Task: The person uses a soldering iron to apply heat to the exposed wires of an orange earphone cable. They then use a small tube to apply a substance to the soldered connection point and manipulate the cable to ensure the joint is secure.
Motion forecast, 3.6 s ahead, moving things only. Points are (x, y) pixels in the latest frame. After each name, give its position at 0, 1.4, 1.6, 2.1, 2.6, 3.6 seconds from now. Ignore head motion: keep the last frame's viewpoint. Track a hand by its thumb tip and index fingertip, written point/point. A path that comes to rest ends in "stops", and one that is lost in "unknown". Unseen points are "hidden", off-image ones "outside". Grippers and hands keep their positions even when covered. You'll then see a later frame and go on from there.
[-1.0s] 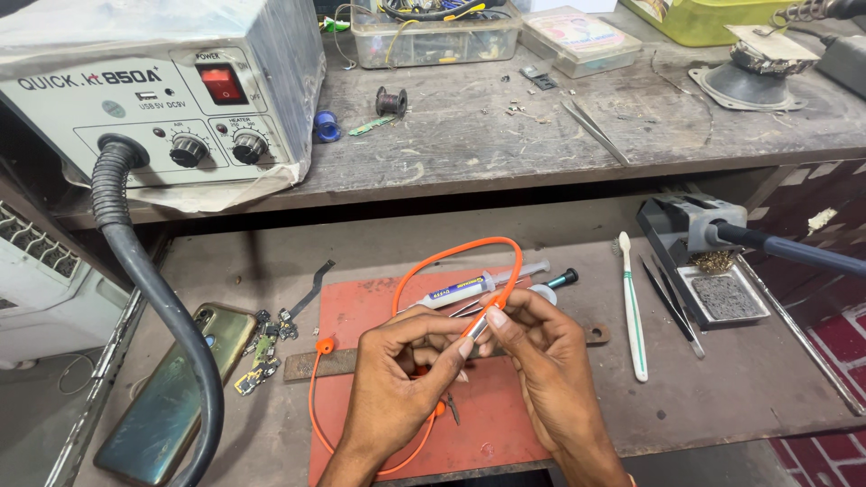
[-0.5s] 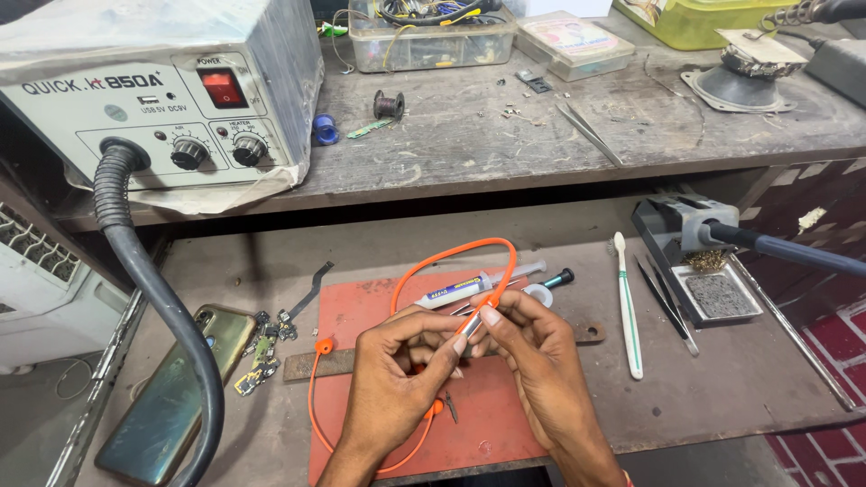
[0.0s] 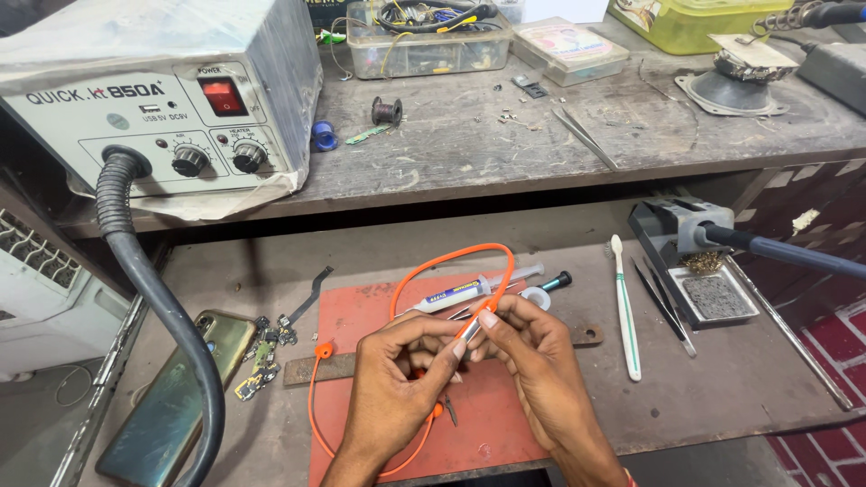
orange neckband earphones: (479, 315) (463, 308) (440, 297) (447, 299) stops
small orange plastic cover: hidden (456, 333) (456, 333) (450, 331) (446, 336) (480, 295)
left hand: (461, 348)/(466, 331) (445, 337)/(452, 313) (428, 326)/(431, 300) stops
right hand: (486, 320)/(471, 316) (491, 316)/(468, 310) (475, 324)/(462, 308) (467, 340)/(459, 318) (468, 344)/(453, 329) (491, 319)/(480, 283)

